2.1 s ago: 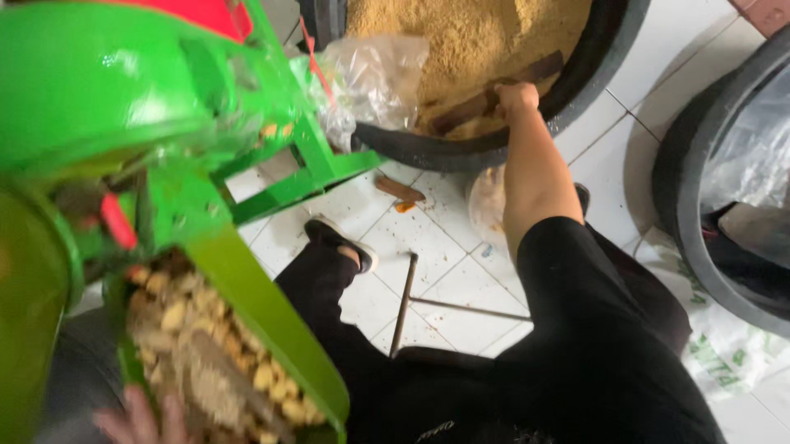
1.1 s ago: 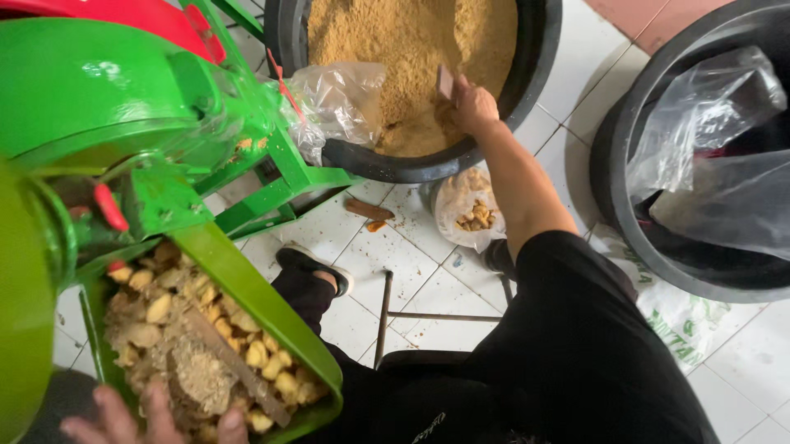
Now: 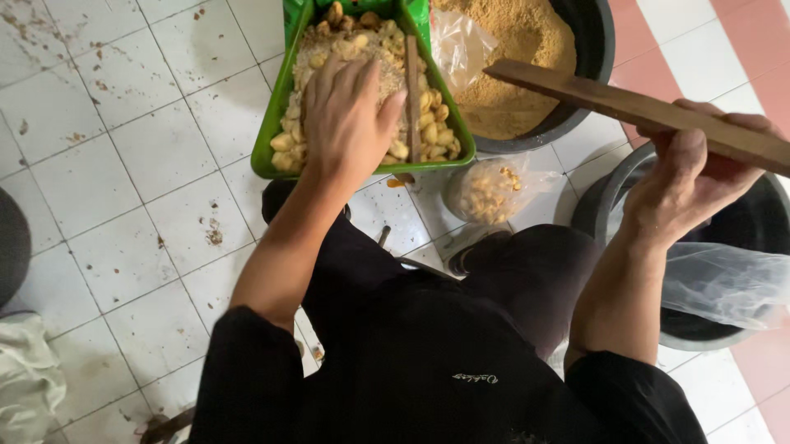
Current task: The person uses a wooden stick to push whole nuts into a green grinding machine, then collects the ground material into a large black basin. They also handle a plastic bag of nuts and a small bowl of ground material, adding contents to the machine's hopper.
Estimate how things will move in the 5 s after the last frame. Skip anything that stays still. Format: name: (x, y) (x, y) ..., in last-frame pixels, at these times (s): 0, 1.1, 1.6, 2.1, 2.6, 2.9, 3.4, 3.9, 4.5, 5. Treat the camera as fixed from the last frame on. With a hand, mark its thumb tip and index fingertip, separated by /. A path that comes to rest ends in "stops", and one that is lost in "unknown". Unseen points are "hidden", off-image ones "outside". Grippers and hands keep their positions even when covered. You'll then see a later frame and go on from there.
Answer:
wide flat wooden stick: (642, 111) (651, 141) (659, 155) (571, 79) (492, 25) (487, 24) outside (451, 38) (443, 2) (448, 46)
thin short wooden stick: (412, 99) outside hidden hidden hidden hidden hidden hidden hidden hidden
left hand: (402, 88)/(372, 54) outside unknown
right hand: (688, 129)/(732, 116) (666, 137)/(680, 134) (677, 156)/(693, 144) (545, 83)/(602, 54) (421, 29)/(462, 8) (428, 29)/(472, 16) (410, 9)/outside (400, 34)/(443, 15) outside (438, 38)/(488, 30)

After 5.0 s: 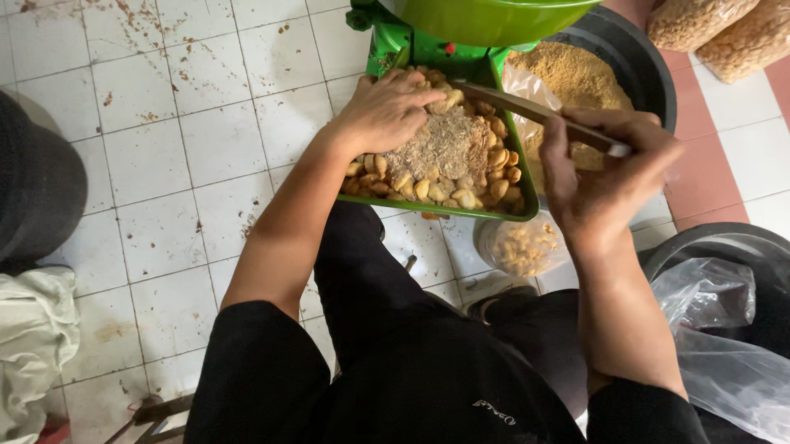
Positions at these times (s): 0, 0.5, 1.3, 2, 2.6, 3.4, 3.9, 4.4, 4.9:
wide flat wooden stick: (541, 116) (527, 102) (532, 114) (519, 139) (524, 163) (524, 163) (575, 156) (536, 137) (531, 117)
left hand: (419, 111)/(439, 90) (420, 112)/(439, 92) (416, 111)/(439, 91) (408, 106)/(423, 69) (398, 296)/(406, 282) (374, 284)/(369, 268) (367, 245)/(361, 233) (425, 79)/(418, 91) (429, 70)/(437, 70)
right hand: (543, 113)/(600, 119) (536, 104)/(595, 100) (546, 122)/(612, 119) (529, 190)/(588, 168) (573, 416)/(574, 411) (593, 286)/(640, 250) (638, 200)/(648, 181) (574, 179)/(582, 162) (590, 143)/(604, 134)

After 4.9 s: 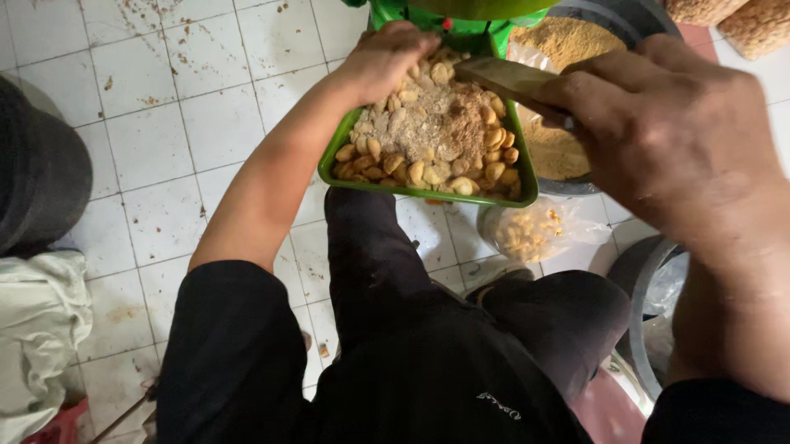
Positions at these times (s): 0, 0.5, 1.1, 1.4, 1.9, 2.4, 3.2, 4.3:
wide flat wooden stick: (521, 88) (523, 96) (526, 106) (529, 100) (511, 116) (509, 108) stops
left hand: (418, 38)/(429, 39) (369, 281)/(370, 256) (384, 120)/(388, 98) (430, 46)/(419, 54) (431, 50)/(409, 69) (428, 62)/(437, 59) (429, 63)/(444, 62) (420, 62)/(421, 68)

